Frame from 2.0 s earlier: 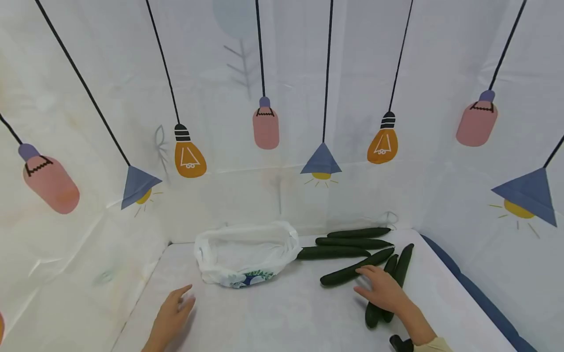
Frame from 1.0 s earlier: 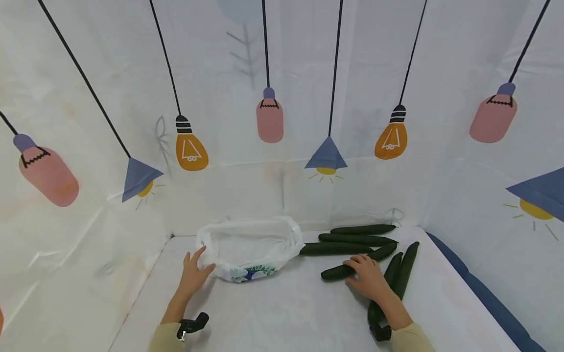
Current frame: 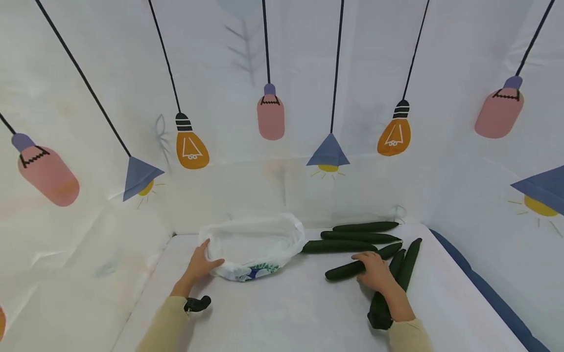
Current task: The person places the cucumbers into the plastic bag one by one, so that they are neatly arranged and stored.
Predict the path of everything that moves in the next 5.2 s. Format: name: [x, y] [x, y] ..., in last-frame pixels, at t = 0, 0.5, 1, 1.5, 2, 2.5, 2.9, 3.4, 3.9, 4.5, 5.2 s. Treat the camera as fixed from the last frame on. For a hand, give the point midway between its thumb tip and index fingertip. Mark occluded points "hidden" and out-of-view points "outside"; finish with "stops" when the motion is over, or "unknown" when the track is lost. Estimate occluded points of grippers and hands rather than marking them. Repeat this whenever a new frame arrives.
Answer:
dark green cucumber: [364, 264] [364, 264] [350, 274] [341, 280] [318, 275] [307, 272] [293, 249] [260, 216] [242, 204] [237, 222] [248, 231]
right hand: [357, 272] [354, 275] [335, 283] [325, 286] [305, 271] [297, 271] [286, 255] [255, 220] [233, 204] [229, 225] [236, 235]

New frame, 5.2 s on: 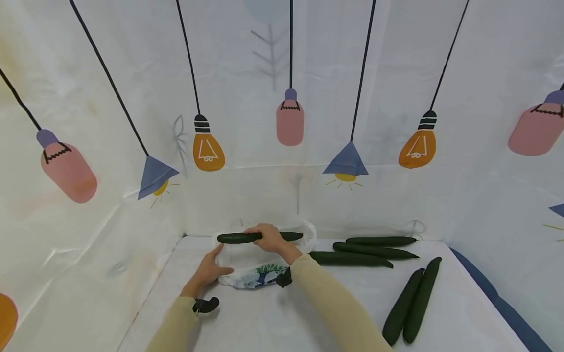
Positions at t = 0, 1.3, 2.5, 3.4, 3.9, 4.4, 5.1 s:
dark green cucumber: [260, 237] [266, 242] [267, 244] stops
right hand: [247, 240] [253, 245] [256, 248] [272, 288] [277, 295] [284, 296] [325, 265]

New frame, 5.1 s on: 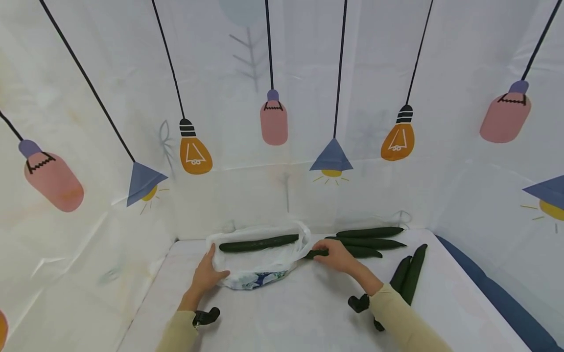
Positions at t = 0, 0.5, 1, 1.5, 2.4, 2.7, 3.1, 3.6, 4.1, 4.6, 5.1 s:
dark green cucumber: [342, 252] [342, 252] [342, 252] [347, 256] [359, 249] [361, 239] [347, 224] [310, 217] [273, 218] [248, 229] [239, 243]
right hand: [315, 258] [337, 247] [341, 255] [341, 257] [358, 250] [362, 242] [341, 225] [307, 220] [270, 221] [243, 232] [235, 244]

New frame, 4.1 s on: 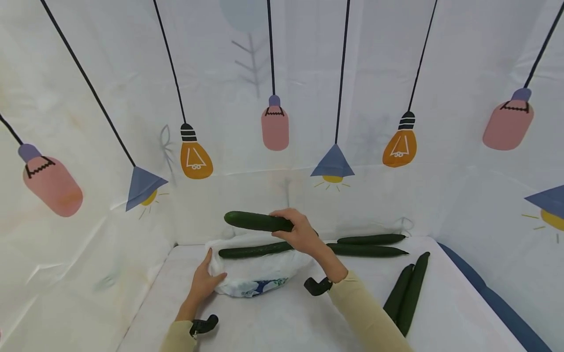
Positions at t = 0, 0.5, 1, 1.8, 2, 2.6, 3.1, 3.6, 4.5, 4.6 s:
dark green cucumber: [273, 224] [248, 234] [239, 248] [254, 254] [256, 254] [259, 256] stops
right hand: [271, 227] [243, 238] [235, 250] [248, 257] [250, 258] [253, 259] stops

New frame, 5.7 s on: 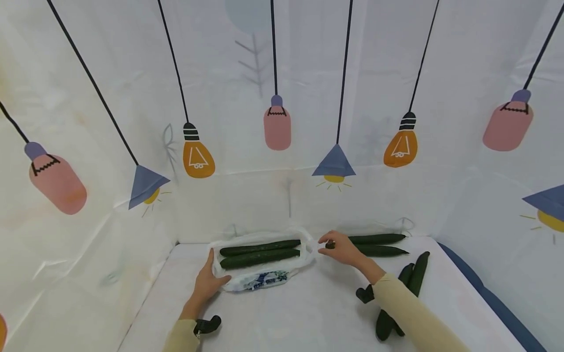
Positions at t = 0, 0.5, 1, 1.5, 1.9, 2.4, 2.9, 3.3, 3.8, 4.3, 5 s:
dark green cucumber: [368, 250] [368, 250] [367, 250] [369, 254] [368, 256] [356, 254] [349, 233] [323, 227] [290, 231] [267, 241] [260, 252]
right hand: [320, 251] [362, 246] [371, 252] [371, 257] [365, 258] [352, 255] [346, 235] [321, 229] [290, 234] [268, 244] [259, 256]

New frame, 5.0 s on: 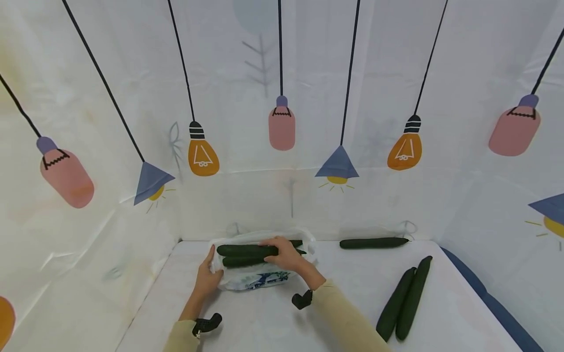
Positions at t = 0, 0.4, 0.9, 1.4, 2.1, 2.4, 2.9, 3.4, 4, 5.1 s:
dark green cucumber: [262, 251] [262, 258] [264, 262] stops
right hand: [260, 255] [260, 262] [261, 266] [262, 269] [263, 271] [263, 270] [262, 270] [265, 270] [279, 272] [335, 245]

